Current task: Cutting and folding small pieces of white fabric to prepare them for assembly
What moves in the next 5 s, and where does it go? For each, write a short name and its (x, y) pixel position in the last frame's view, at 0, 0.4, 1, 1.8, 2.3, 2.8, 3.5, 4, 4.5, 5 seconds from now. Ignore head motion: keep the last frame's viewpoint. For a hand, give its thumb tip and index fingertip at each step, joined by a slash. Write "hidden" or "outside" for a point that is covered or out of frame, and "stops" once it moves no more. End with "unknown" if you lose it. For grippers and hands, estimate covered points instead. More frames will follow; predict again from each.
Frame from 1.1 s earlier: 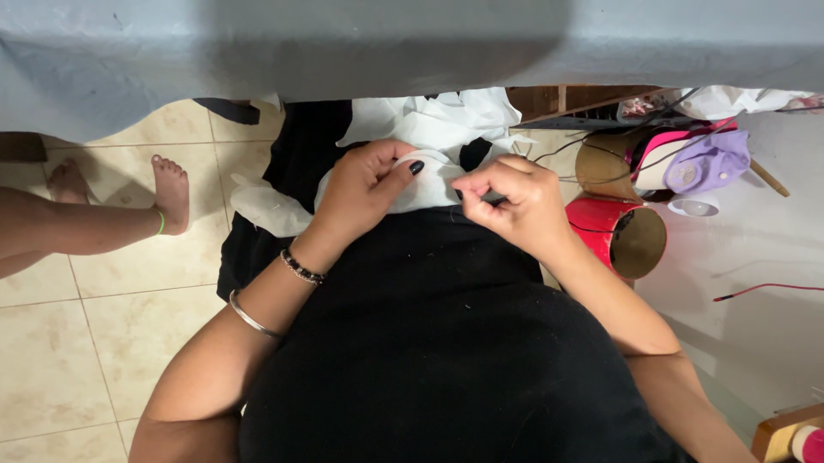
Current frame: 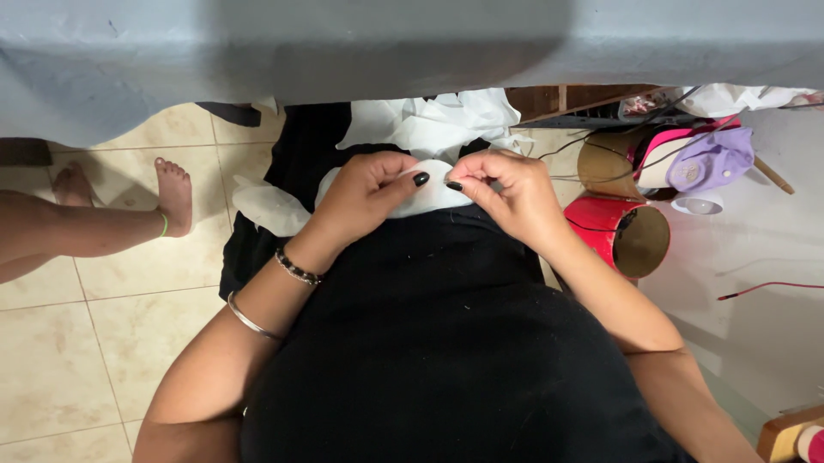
white scalloped fabric strip: (431, 190) (430, 199) (418, 197) (455, 180) (472, 187) (472, 184) (467, 172) (470, 185) (476, 171) (463, 182)
left hand: (416, 179)/(425, 178) (425, 182)/(434, 179) (391, 177)/(401, 179) (442, 199)/(433, 165) (462, 186)/(465, 167) (472, 194)/(477, 166) (453, 146)/(438, 168) (447, 174)/(453, 179) (448, 153)/(454, 154) (445, 160)/(453, 154)
right hand: (453, 182)/(453, 176) (448, 189)/(448, 181) (509, 158)/(509, 138) (480, 176)/(485, 167) (491, 173)/(491, 153) (485, 170)/(492, 141) (526, 201)/(536, 194) (511, 189)/(507, 181) (563, 187)/(561, 179) (515, 175)/(512, 170)

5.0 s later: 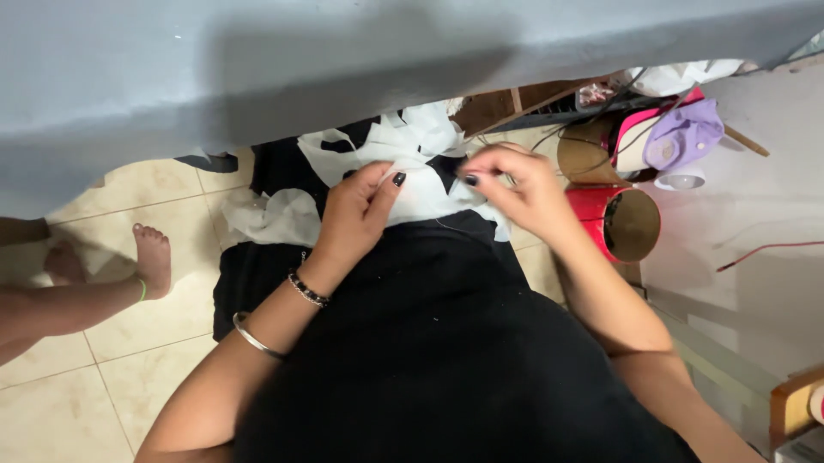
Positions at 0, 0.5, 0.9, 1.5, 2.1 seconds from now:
right hand: (464, 181)/(462, 178) (413, 170)/(416, 137) (413, 173)/(418, 136) (416, 175)/(420, 133) (428, 176)/(430, 133)

